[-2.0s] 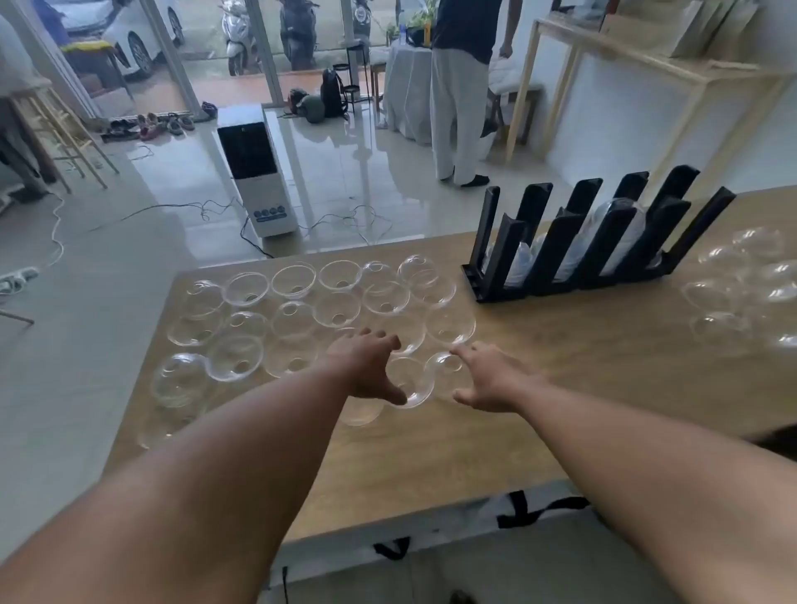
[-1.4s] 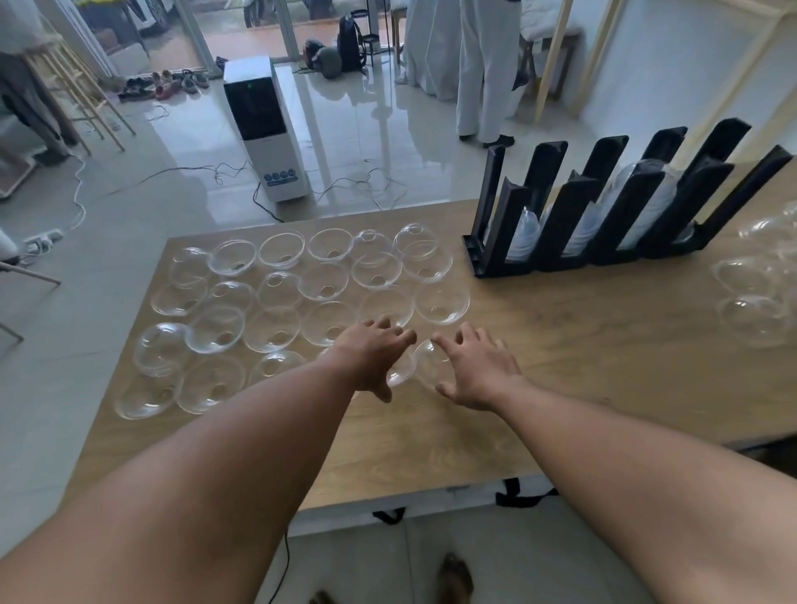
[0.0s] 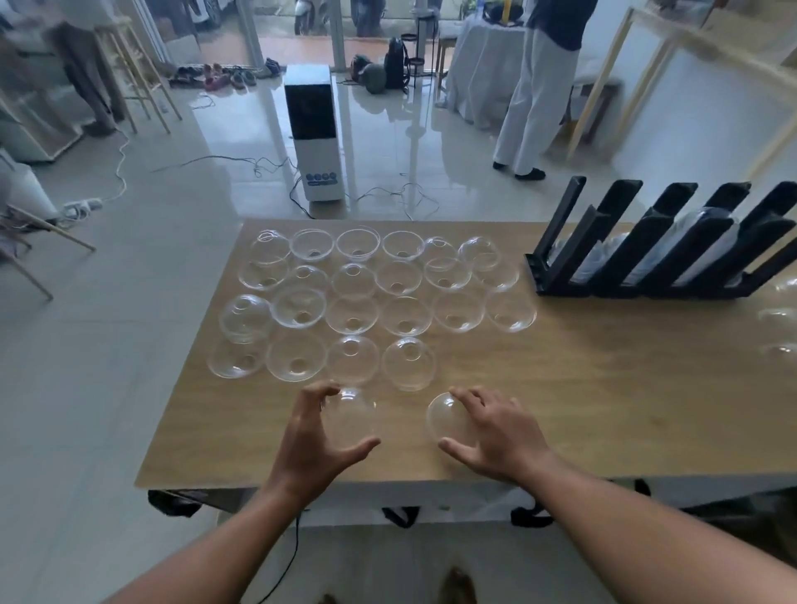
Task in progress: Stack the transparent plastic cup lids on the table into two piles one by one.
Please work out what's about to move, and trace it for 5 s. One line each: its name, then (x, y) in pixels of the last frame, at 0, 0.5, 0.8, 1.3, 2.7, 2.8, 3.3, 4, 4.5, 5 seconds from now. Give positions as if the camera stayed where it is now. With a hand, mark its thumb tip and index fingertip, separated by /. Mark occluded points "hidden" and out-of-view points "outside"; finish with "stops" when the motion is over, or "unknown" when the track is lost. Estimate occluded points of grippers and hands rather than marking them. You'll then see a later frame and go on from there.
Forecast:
clear plastic dome lid: (408, 364) (408, 364) (408, 364) (413, 361) (455, 405) stops
clear plastic dome lid: (352, 360) (352, 360) (352, 360) (355, 358) (354, 409) (355, 409) (361, 402) stops
left hand: (377, 442)/(340, 388) (368, 442)/(332, 389) (376, 436)/(335, 388) (367, 363)/(334, 341) (372, 433)/(335, 390) (373, 432)/(339, 388) (378, 422)/(350, 375) (358, 453)/(315, 409) (290, 449)/(246, 417) (256, 383)/(202, 335)
right hand: (442, 441)/(452, 390) (430, 414)/(453, 369) (393, 377)/(426, 344) (399, 366)/(434, 341) (447, 421)/(468, 375) (447, 420)/(469, 375) (445, 418)/(461, 375) (355, 389)/(373, 341) (264, 386)/(292, 322) (273, 382)/(289, 325)

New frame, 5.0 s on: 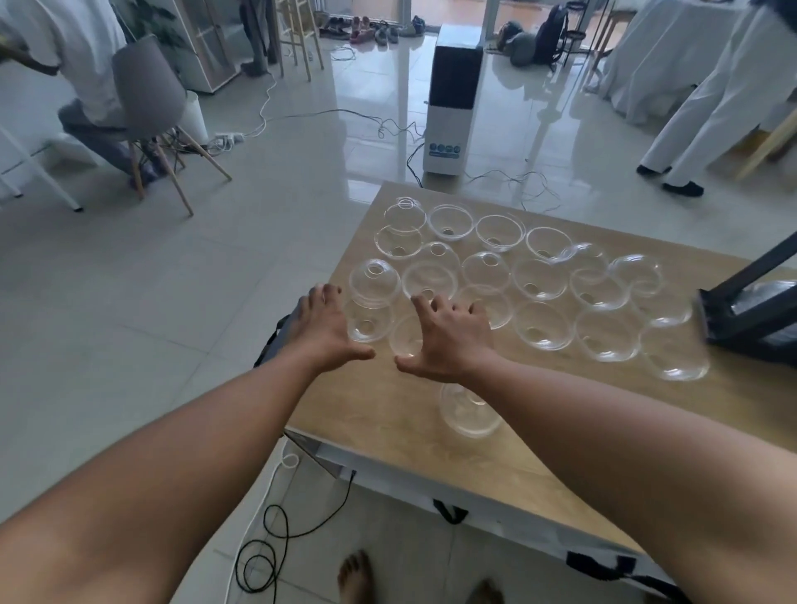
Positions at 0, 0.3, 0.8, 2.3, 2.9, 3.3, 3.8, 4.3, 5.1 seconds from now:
clear plastic dome lid: (415, 339) (460, 331) (628, 370) (579, 432) (577, 429) (576, 427) (581, 428) stops
clear plastic dome lid: (366, 321) (371, 315) (402, 309) (480, 403) (482, 400) (490, 399) (493, 401) (506, 399) (535, 412)
clear plastic dome lid: (675, 354) (675, 354) (675, 354) (675, 354) (675, 354) (675, 354) (675, 354) (675, 354) (701, 359)
left hand: (377, 354)/(336, 292) (401, 339)/(352, 275) (428, 336)/(398, 280) (495, 447)/(450, 364) (499, 421)/(460, 360) (502, 419)/(459, 361) (505, 420)/(472, 368) (528, 413)/(471, 358) (641, 361)/(583, 298)
right hand: (396, 360)/(419, 304) (442, 352)/(454, 295) (612, 383)/(651, 333) (558, 460)/(617, 412) (560, 442)/(608, 403) (560, 441)/(609, 401) (562, 442)/(609, 398) (664, 385)/(723, 354) (673, 369)/(702, 327)

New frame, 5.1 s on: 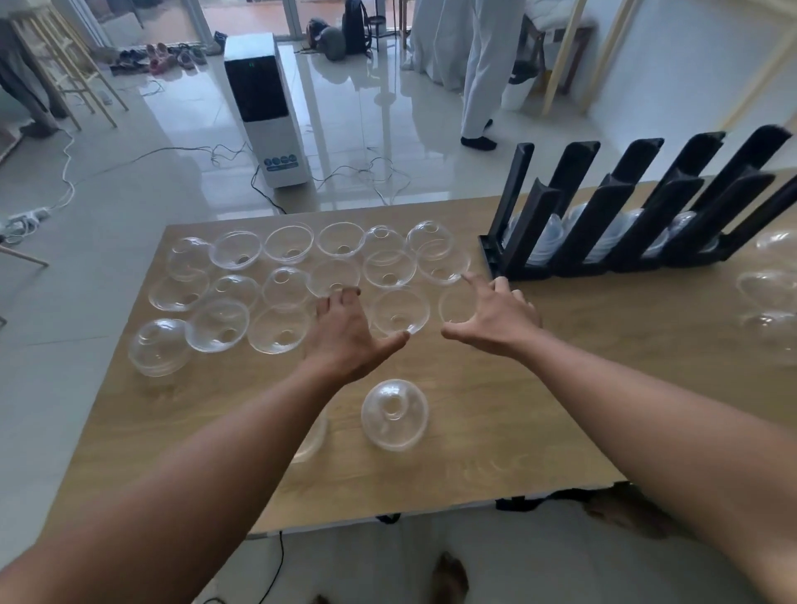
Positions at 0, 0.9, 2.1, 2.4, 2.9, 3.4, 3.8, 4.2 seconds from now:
clear plastic dome lid: (466, 306) (424, 376) (399, 409) stops
clear plastic dome lid: (398, 313) (389, 272) (282, 425) stops
left hand: (408, 331)/(354, 289) (417, 290)/(385, 241) (314, 460)/(254, 403) (313, 461)/(257, 402) (319, 447)/(256, 386) (310, 430)/(268, 386) (314, 443)/(254, 389) (307, 443)/(242, 391)
right hand: (439, 327)/(464, 275) (392, 414)/(442, 349) (382, 440)/(419, 374) (381, 435)/(420, 372) (369, 434)/(421, 362) (373, 426)/(416, 359) (356, 366)/(395, 310) (311, 358)/(334, 288)

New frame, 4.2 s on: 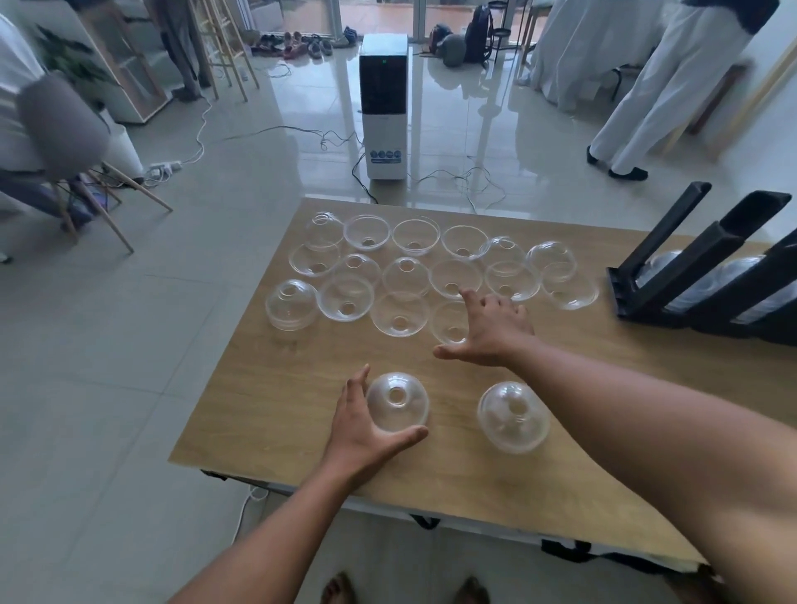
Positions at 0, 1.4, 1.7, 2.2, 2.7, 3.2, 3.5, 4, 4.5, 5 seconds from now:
clear plastic dome lid: (456, 324) (531, 375) (523, 404) (519, 412) (521, 413) (525, 416) (499, 410) stops
clear plastic dome lid: (400, 313) (413, 292) (414, 302) (392, 378) (394, 400) stops
left hand: (427, 430)/(366, 364) (432, 326)/(423, 263) (432, 341)/(418, 265) (419, 414)/(371, 359) (420, 436)/(375, 384) (421, 433)/(377, 370) (423, 441)/(370, 375) (412, 465)/(354, 397) (401, 468)/(351, 405) (371, 433)/(338, 402)
right hand: (433, 349)/(463, 288) (505, 412)/(557, 357) (500, 435)/(546, 383) (499, 434)/(536, 376) (499, 434)/(535, 378) (499, 438)/(544, 374) (507, 394)/(536, 353) (362, 343)/(374, 277) (322, 336)/(320, 273) (324, 334)/(328, 278)

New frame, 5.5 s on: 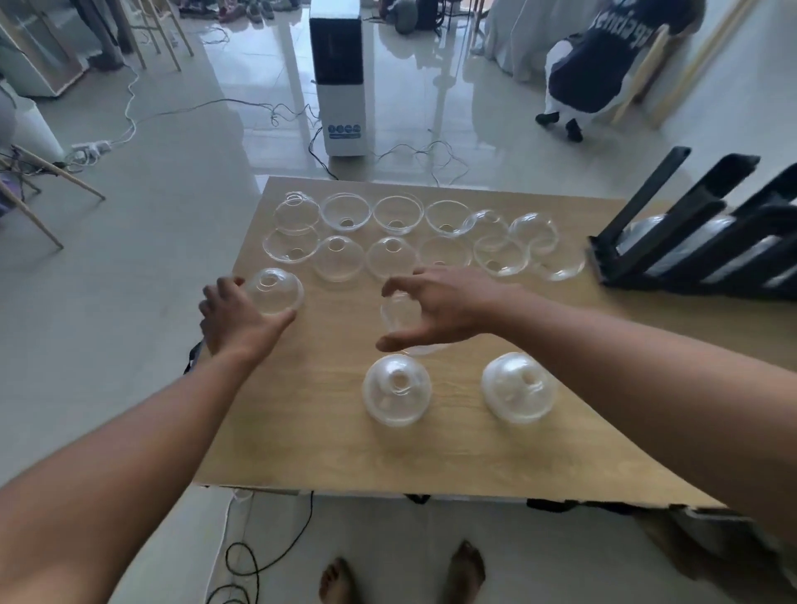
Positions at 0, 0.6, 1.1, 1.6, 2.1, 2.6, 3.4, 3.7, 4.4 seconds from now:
clear plastic dome lid: (415, 320) (555, 331) (551, 346) (496, 363) (466, 371) stops
clear plastic dome lid: hidden hidden (592, 408) (592, 408) (592, 408) (592, 408) (547, 343) (511, 332) (406, 395)
clear plastic dome lid: (274, 293) (280, 297) (281, 312) (291, 336) (309, 357) (310, 361) (317, 376) stops
left hand: (297, 312)/(241, 288) (310, 313)/(255, 277) (306, 331)/(255, 292) (318, 358)/(262, 318) (336, 381)/(283, 337) (339, 389)/(285, 337) (440, 399)/(397, 343) (504, 367)/(464, 301) (395, 431)/(398, 357)
right hand: (377, 345)/(384, 294) (534, 350)/(567, 301) (536, 358)/(570, 322) (474, 394)/(517, 342) (467, 394)/(491, 341) (514, 413)/(528, 335) (497, 327)/(505, 297) (478, 340)/(501, 297) (405, 427)/(415, 353)

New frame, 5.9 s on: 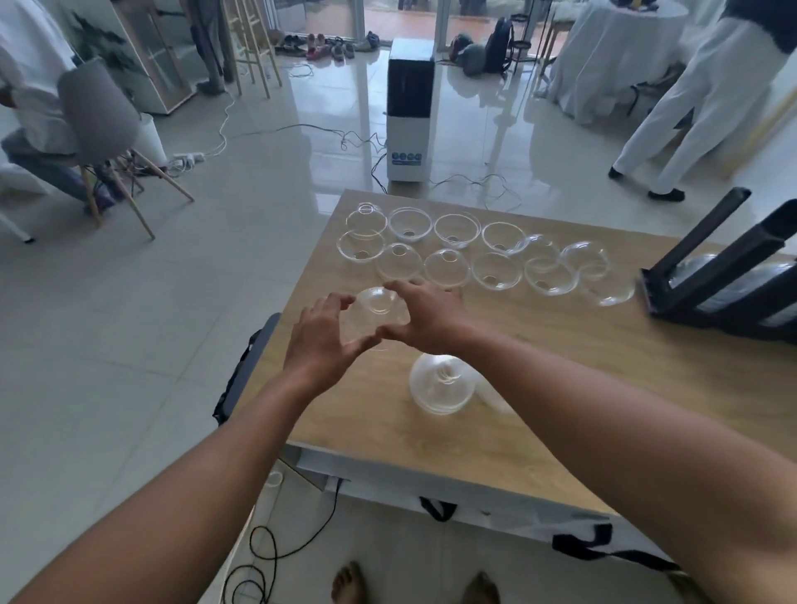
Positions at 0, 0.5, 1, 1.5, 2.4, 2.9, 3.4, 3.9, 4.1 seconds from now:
clear plastic dome lid: (379, 311) (498, 306) (524, 372) (518, 376) (518, 376) (518, 376) (522, 372) (560, 379) (563, 378)
clear plastic dome lid: (362, 329) (409, 326) (409, 326) (409, 326) (434, 332) (447, 376) (437, 351) stops
left hand: (380, 335)/(352, 299) (495, 332)/(470, 288) (525, 385)/(503, 344) (443, 350)/(434, 332) (398, 409)/(382, 376) (458, 417)/(431, 332) (447, 381)/(426, 314) (552, 417)/(529, 353) (554, 414)/(543, 352)
right hand: (375, 328)/(385, 280) (492, 320)/(506, 275) (518, 379)/(534, 340) (490, 321)/(503, 289) (425, 354)/(434, 294) (435, 393)/(449, 334) (510, 388)/(523, 332) (566, 375)/(575, 334) (590, 375)/(582, 366)

